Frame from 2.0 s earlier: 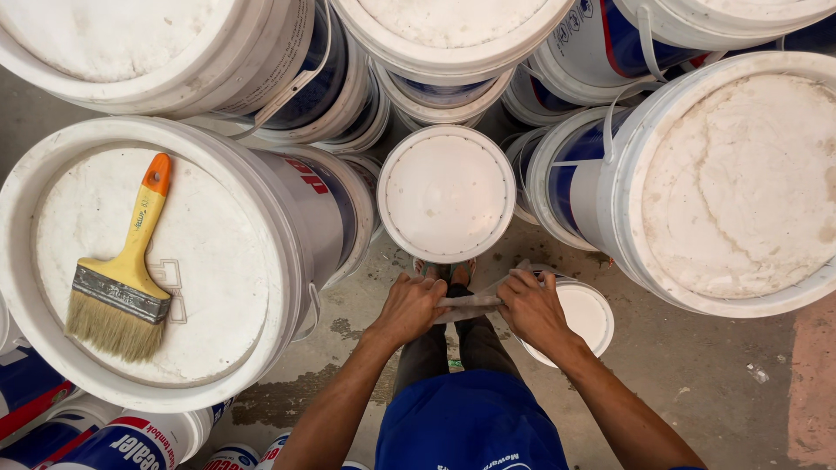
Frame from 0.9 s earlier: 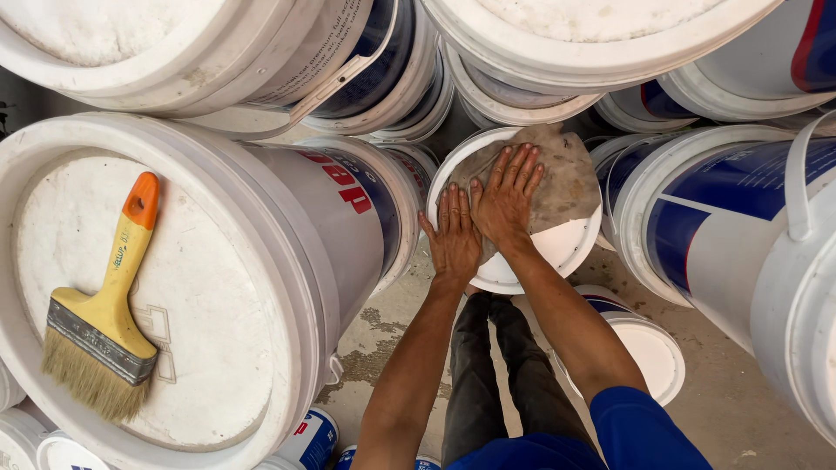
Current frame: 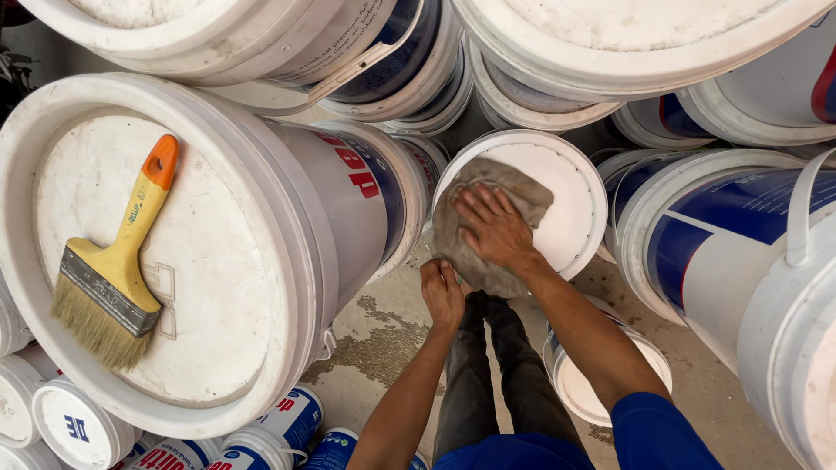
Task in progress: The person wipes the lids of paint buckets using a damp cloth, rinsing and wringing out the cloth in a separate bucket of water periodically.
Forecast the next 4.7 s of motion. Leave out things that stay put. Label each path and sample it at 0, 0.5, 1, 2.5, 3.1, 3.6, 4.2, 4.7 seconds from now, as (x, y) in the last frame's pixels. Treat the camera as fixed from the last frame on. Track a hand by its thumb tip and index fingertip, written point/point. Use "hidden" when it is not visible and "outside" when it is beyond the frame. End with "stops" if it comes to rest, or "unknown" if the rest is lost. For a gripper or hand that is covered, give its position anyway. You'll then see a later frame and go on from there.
grey-brown wiping cloth: (486, 225) (474, 226) (585, 200) (558, 266) (536, 211) (523, 247) (507, 237) (508, 184)
left hand: (442, 262)/(444, 260) (435, 278)/(444, 280) (436, 236)/(448, 243) (442, 222)/(437, 223) (413, 285)/(410, 291) (409, 290)/(403, 297) (429, 287)/(428, 287) (419, 281)/(417, 281)
right hand: (458, 230)/(452, 202) (445, 267)/(426, 245) (581, 195)/(617, 174) (512, 282)/(544, 266) (538, 205)/(573, 189) (494, 262)/(494, 229) (507, 227)/(548, 232) (473, 186)/(492, 155)

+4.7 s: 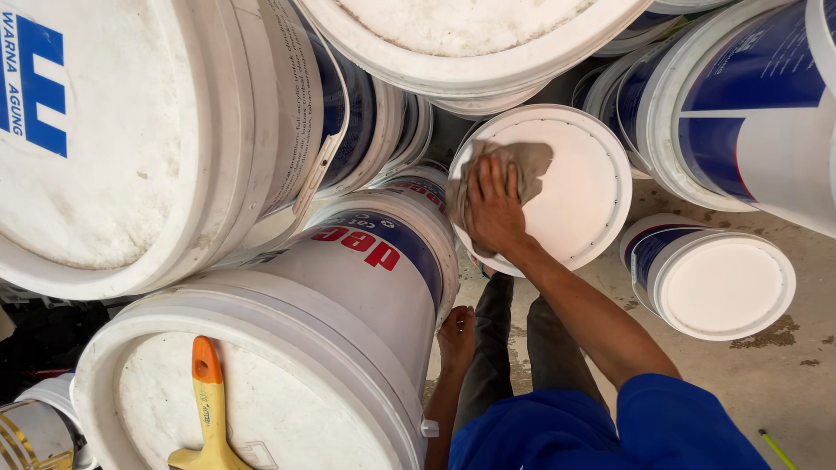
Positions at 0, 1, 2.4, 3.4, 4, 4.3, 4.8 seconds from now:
grey-brown wiping cloth: (499, 183) (548, 188) (556, 153) (600, 212) (600, 200) (554, 137) (577, 159)
left hand: (471, 308)/(469, 308) (491, 302)/(489, 301) (491, 248)/(487, 245) (427, 165)/(434, 178) stops
right hand: (469, 201)/(470, 166) (539, 163)/(585, 153) (541, 185)/(540, 146) (615, 209)/(629, 196) (617, 186)/(630, 177) (557, 119)/(564, 108) (591, 150)/(601, 140)

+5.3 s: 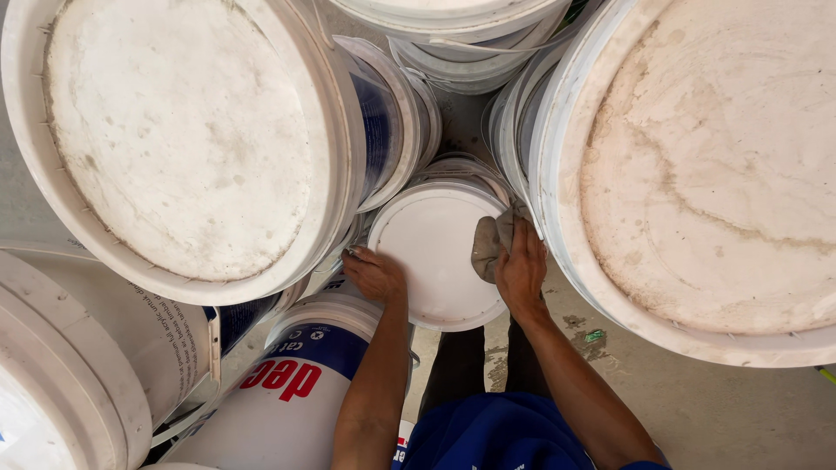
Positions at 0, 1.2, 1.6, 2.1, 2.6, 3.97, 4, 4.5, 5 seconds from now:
grey-brown wiping cloth: (495, 244) (415, 280) (417, 212) (439, 220) (441, 358) (467, 252) (467, 255) (407, 217) (409, 236)
left hand: (355, 249)/(347, 251) (347, 240)/(346, 239) (354, 244)/(351, 240) (406, 238)/(396, 230) (462, 274)/(457, 274) (473, 262)/(449, 243) (486, 266)/(457, 243) (410, 215)/(386, 194) (418, 228)/(377, 229)
right hand: (504, 240)/(517, 217) (393, 310)/(382, 297) (390, 216)/(391, 186) (442, 231)/(425, 211) (429, 329)/(423, 317) (543, 268)/(546, 253) (544, 273)/(548, 258) (491, 255)/(492, 234) (514, 290)/(511, 270)

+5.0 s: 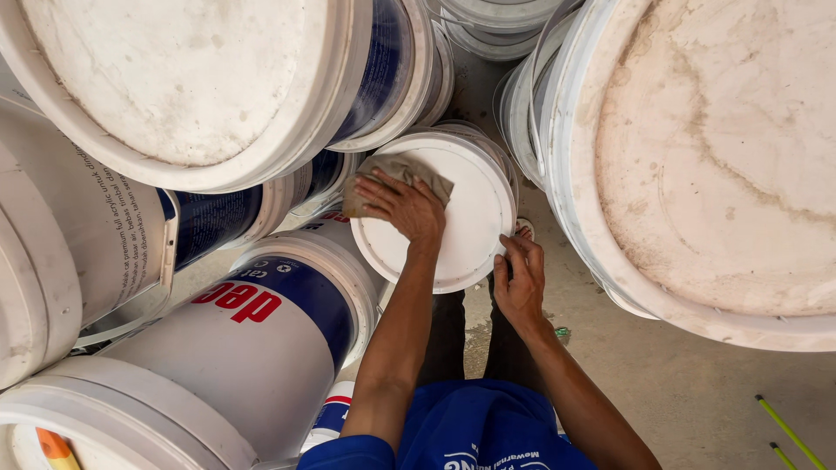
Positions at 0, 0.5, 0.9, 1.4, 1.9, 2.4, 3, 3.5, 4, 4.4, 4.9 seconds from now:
grey-brown wiping cloth: (402, 184) (418, 270) (466, 259) (488, 256) (453, 176) (458, 206) (447, 235) (481, 322) (676, 155) (683, 173) (683, 173)
left hand: (414, 177)/(371, 170) (426, 276)/(401, 258) (478, 276)/(474, 257) (482, 275)/(463, 250) (477, 227)/(469, 189) (463, 262)/(461, 225) (469, 297)/(453, 272) (473, 290)/(462, 303) (524, 106)/(483, 15) (338, 169)/(351, 179) (371, 155)/(374, 155)
right hand: (500, 256)/(501, 235) (478, 268)/(476, 249) (478, 265)/(483, 240) (512, 225)/(508, 215) (462, 195)/(470, 167) (458, 237)/(474, 207) (450, 278)/(437, 259) (491, 303)/(482, 286) outside (478, 248)/(508, 241) (486, 231)/(495, 244)

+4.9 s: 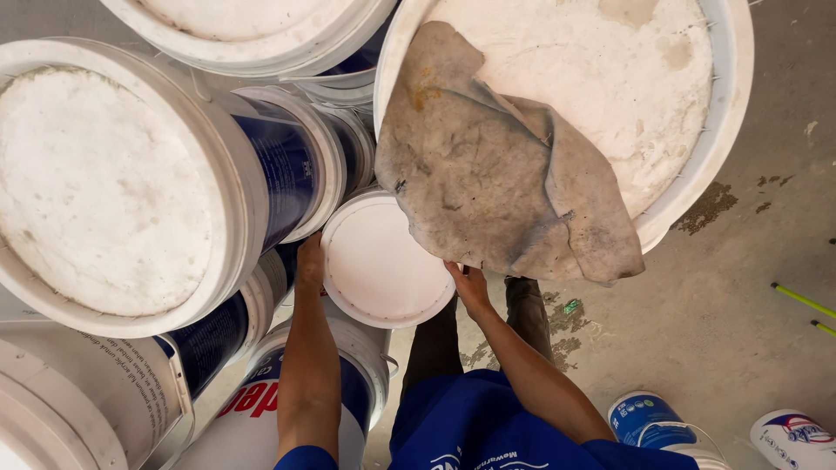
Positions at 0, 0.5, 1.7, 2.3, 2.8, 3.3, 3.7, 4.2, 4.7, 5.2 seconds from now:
grey-brown wiping cloth: (496, 170) (496, 170) (496, 170) (496, 170) (496, 170) (509, 195) (723, 373) (592, 119) (512, 159) (527, 84)
white-lidded paint bucket: (388, 258) (431, 285) (692, 244) (689, 245) (710, 250) stops
left hand: (325, 237)/(329, 235) (349, 256)/(359, 268) (694, 162)/(672, 168) (694, 159)/(673, 168) outside (495, 137)/(477, 124) (730, 375)/(662, 339) (474, 181)/(456, 182) (330, 167)/(334, 173) (363, 140)/(375, 141)
right hand: (443, 256)/(460, 261) (495, 264)/(496, 254) (756, 288)/(715, 301) (739, 287)/(699, 302) outside (597, 199)/(605, 193) outside (612, 87)/(688, 18) (474, 243)/(438, 199) (473, 68)/outside

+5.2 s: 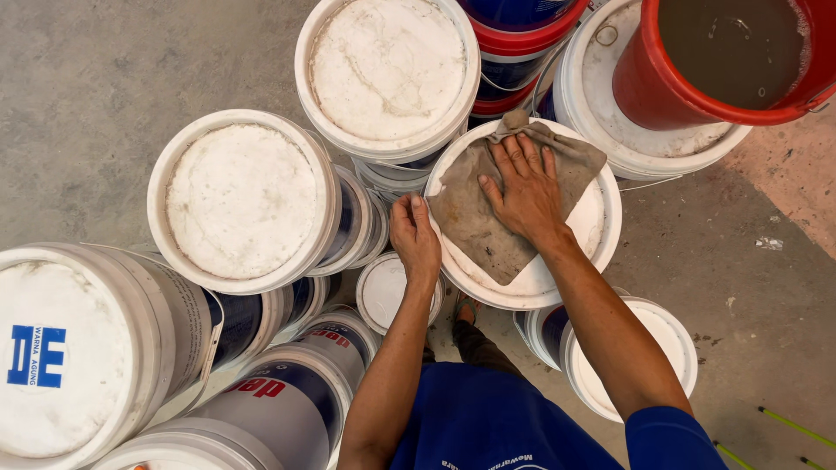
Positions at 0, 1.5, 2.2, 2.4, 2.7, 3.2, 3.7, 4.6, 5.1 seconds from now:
grey-brown wiping cloth: (509, 196) (469, 187) (483, 237) (559, 262) (580, 237) (579, 243) (589, 243) (560, 218) (492, 214)
left hand: (415, 198)/(418, 203) (320, 276)/(347, 257) (390, 199)/(396, 194) (430, 190)/(420, 187) (430, 190)/(419, 189) (432, 188)/(415, 187) (433, 188)/(415, 188) (432, 187)/(420, 187) (402, 196)/(408, 185)
right hand: (481, 179)/(491, 145) (422, 215)/(429, 160) (453, 284)/(436, 250) (571, 304)/(549, 293) (587, 296)/(565, 272) (594, 278)/(580, 264) (553, 255)/(588, 229) (526, 251)/(541, 206) (460, 255)/(445, 222)

